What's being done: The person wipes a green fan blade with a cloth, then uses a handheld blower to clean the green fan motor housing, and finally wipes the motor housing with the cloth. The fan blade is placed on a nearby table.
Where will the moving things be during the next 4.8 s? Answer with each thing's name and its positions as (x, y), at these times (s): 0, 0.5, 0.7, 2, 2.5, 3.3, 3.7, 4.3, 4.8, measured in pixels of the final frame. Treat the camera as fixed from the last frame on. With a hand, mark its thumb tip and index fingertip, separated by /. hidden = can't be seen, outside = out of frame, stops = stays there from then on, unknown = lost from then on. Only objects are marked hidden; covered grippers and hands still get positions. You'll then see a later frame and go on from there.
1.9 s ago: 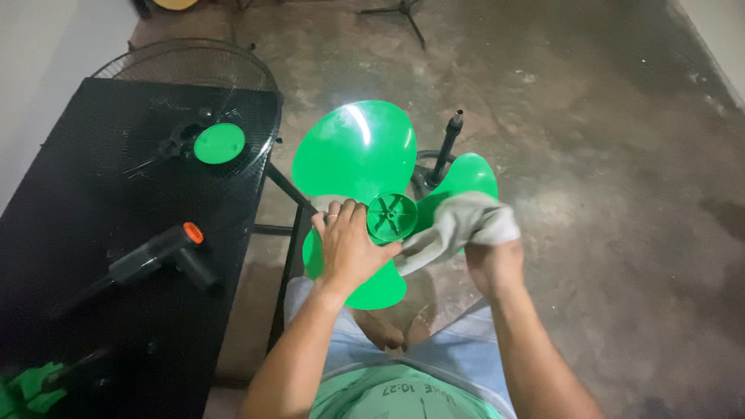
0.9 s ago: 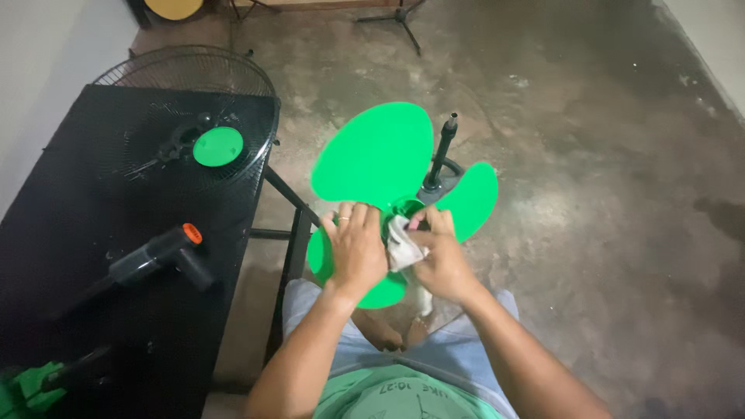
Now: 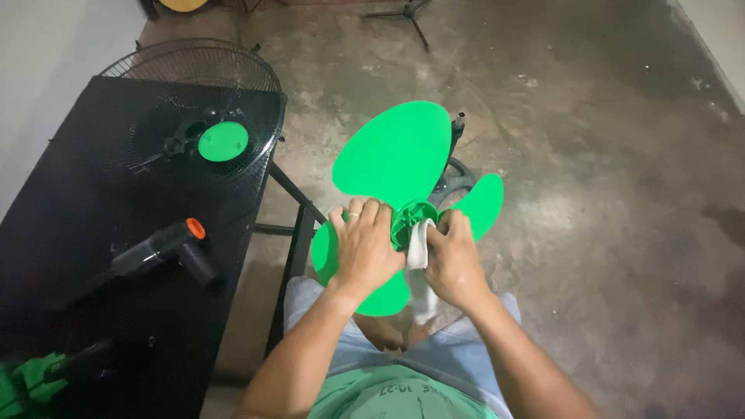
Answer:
green three-blade fan propeller: (413, 221) (391, 221) (397, 219) (390, 222) (394, 221) (378, 216) (357, 217) (378, 227) (369, 231)
off-white cloth: (420, 254) (463, 240) (435, 239) (479, 240) (457, 242) (502, 249) (527, 243) (559, 201) (425, 221)
left hand: (414, 242)/(389, 213) (398, 251)/(384, 212) (402, 254)/(385, 217) (398, 254)/(382, 218) (399, 252)/(374, 219) (388, 242)/(360, 218) (371, 242)/(339, 213) (389, 250)/(372, 234) (385, 254)/(365, 232)
right hand: (427, 252)/(421, 234) (483, 220)/(479, 206) (437, 229)/(434, 216) (515, 216)/(497, 204) (463, 229)/(458, 217) (549, 226)/(514, 216) (548, 241)/(531, 240) (621, 203)/(591, 161) (488, 223)/(489, 198)

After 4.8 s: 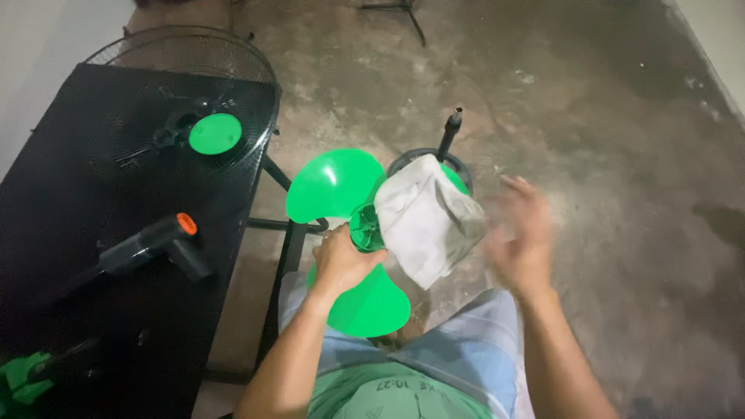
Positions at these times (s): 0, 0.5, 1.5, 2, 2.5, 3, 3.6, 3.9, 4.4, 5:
green three-blade fan propeller: (369, 228) (391, 226) (382, 209) (384, 203) (385, 207) (394, 229) (443, 138) (418, 154) (474, 115) (487, 112)
off-white cloth: (427, 219) (454, 223) (538, 228) (443, 231) (483, 232) (494, 259) (463, 232) (466, 228) (461, 215) (475, 223)
left hand: (385, 251)/(365, 229) (402, 253)/(378, 221) (390, 238)/(371, 201) (406, 227)/(394, 212) (403, 238)/(381, 202) (380, 264)/(387, 199) (394, 221)/(392, 200) (453, 274)/(460, 230) (439, 219)/(441, 205) (450, 249)/(451, 239)
right hand: (491, 222)/(493, 197) (427, 231)/(449, 179) (533, 178)/(504, 182) (461, 220)/(445, 214) (497, 205)/(489, 205) (493, 225)/(482, 220) (497, 213)/(491, 206) (473, 222)/(464, 215) (499, 204)/(498, 190) (511, 201)/(510, 196)

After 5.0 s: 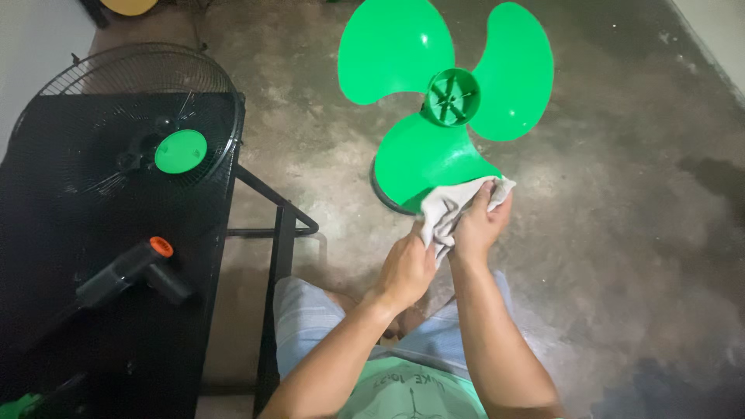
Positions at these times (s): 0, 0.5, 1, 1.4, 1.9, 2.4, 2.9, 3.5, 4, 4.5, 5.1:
green three-blade fan propeller: (452, 97) (472, 95) (421, 117) (427, 147) (437, 137) (463, 124) (426, 132) (418, 157) (404, 159) (421, 165) (377, 166)
off-white cloth: (454, 209) (451, 220) (433, 246) (418, 244) (427, 239) (437, 241) (428, 245) (446, 201) (442, 202) (453, 207) (464, 209)
left hand: (432, 238)/(433, 228) (392, 258)/(396, 244) (379, 187)/(380, 175) (372, 197)/(368, 186) (322, 192)/(355, 181) (420, 257)/(415, 247) (377, 203)/(377, 187) (386, 230)/(393, 216) (375, 234)/(389, 220) (382, 236)/(390, 220) (333, 232)/(330, 214)
right hand: (487, 183)/(486, 178) (498, 178)/(501, 174) (462, 204)/(457, 194) (430, 205)/(423, 211) (442, 214)/(439, 213) (462, 203)/(458, 189) (470, 202)/(453, 208) (459, 180)/(448, 172) (424, 200)/(432, 182) (441, 194)/(456, 182) (462, 197)/(463, 187)

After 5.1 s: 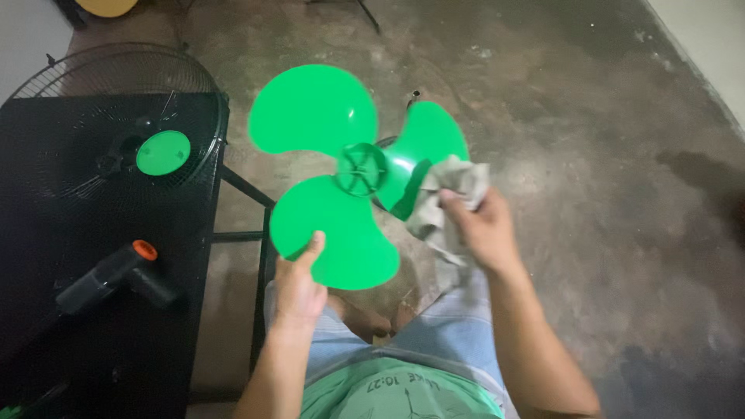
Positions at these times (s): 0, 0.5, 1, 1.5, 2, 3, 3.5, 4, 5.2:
green three-blade fan propeller: (362, 170) (334, 156) (374, 198) (355, 167) (374, 218) (343, 203) (337, 217) (365, 243) (140, 155)
off-white cloth: (448, 209) (436, 239) (484, 215) (412, 259) (434, 247) (407, 233) (383, 277) (382, 237) (415, 273)
left hand: (320, 236)/(316, 219) (310, 233)/(309, 217) (329, 253)/(327, 237) (356, 223)/(343, 193) (377, 259)/(378, 232) (326, 225)/(323, 192) (315, 215)/(348, 206) (364, 247)/(378, 219) (149, 138)/(141, 128)
right hand: (446, 198)/(447, 188) (468, 207)/(441, 201) (482, 189)/(484, 181) (433, 221)/(429, 218) (430, 217)/(426, 213) (416, 260)/(412, 243) (388, 305)/(371, 273) (382, 234)/(384, 207) (428, 259)/(425, 250)

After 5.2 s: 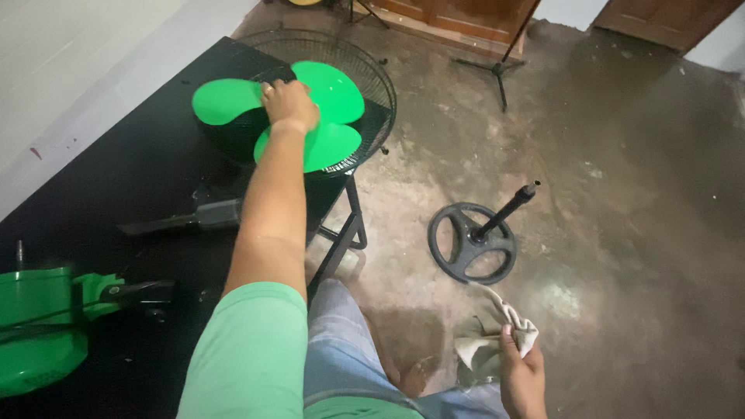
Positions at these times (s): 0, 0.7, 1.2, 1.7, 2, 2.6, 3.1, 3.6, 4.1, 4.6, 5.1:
green three-blade fan propeller: (297, 112) (277, 126) stops
off-white cloth: (491, 338) (416, 257) (226, 292) (212, 305) stops
black handheld blower with orange cap: (218, 214) (218, 214) (218, 214) (226, 222) (239, 218) (228, 232) (267, 218) (477, 222) (551, 307) (573, 349) (585, 375)
green fan motor housing: (41, 326) (41, 326) (41, 326) (41, 326) (35, 343) (36, 342) outside (161, 250) (392, 272) (426, 291) (411, 287)
left hand: (310, 101)/(306, 89) (438, 290)/(432, 228) (286, 293)/(271, 254) (64, 345)/outside outside outside outside (83, 270)/(111, 237) (345, 259)/(372, 223) (400, 310)/(408, 222) (393, 291)/(404, 218)
right hand: (506, 330)/(504, 317) (460, 248)/(438, 225) (308, 265)/(302, 246) (248, 248)/(272, 225) (255, 240)/(285, 219) (256, 257)/(270, 232) (303, 265)/(315, 230) (473, 269)/(464, 260) (546, 368)/(531, 348) (552, 408)/(545, 387) outside/(557, 413)

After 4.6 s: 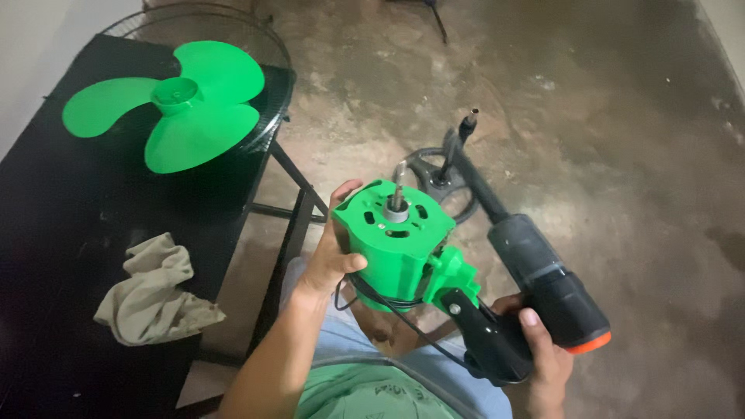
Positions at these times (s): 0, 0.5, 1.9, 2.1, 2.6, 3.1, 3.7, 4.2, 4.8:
black handheld blower with orange cap: (532, 258) (548, 280) (576, 297) (576, 300) (584, 267) (583, 265) (574, 287) (560, 318) (560, 305)
green fan motor housing: (393, 244) (380, 244) (356, 234) (359, 234) (353, 239) (351, 238) (356, 238) (358, 239) (363, 242)
left hand: (364, 263)/(358, 180) (356, 248)/(356, 179) (335, 215)/(353, 179) (336, 215)/(354, 181) (333, 220)/(351, 184) (329, 217)/(348, 184) (335, 218)/(351, 187) (343, 217)/(358, 186) (352, 223)/(364, 189)
right hand: (525, 316)/(517, 301) (530, 333)/(533, 321) (590, 342)/(592, 333) (597, 346)/(596, 334) (585, 309)/(582, 297) (576, 309)/(579, 307) (582, 333)/(585, 319) (613, 358)/(620, 340) (615, 348)/(612, 321)

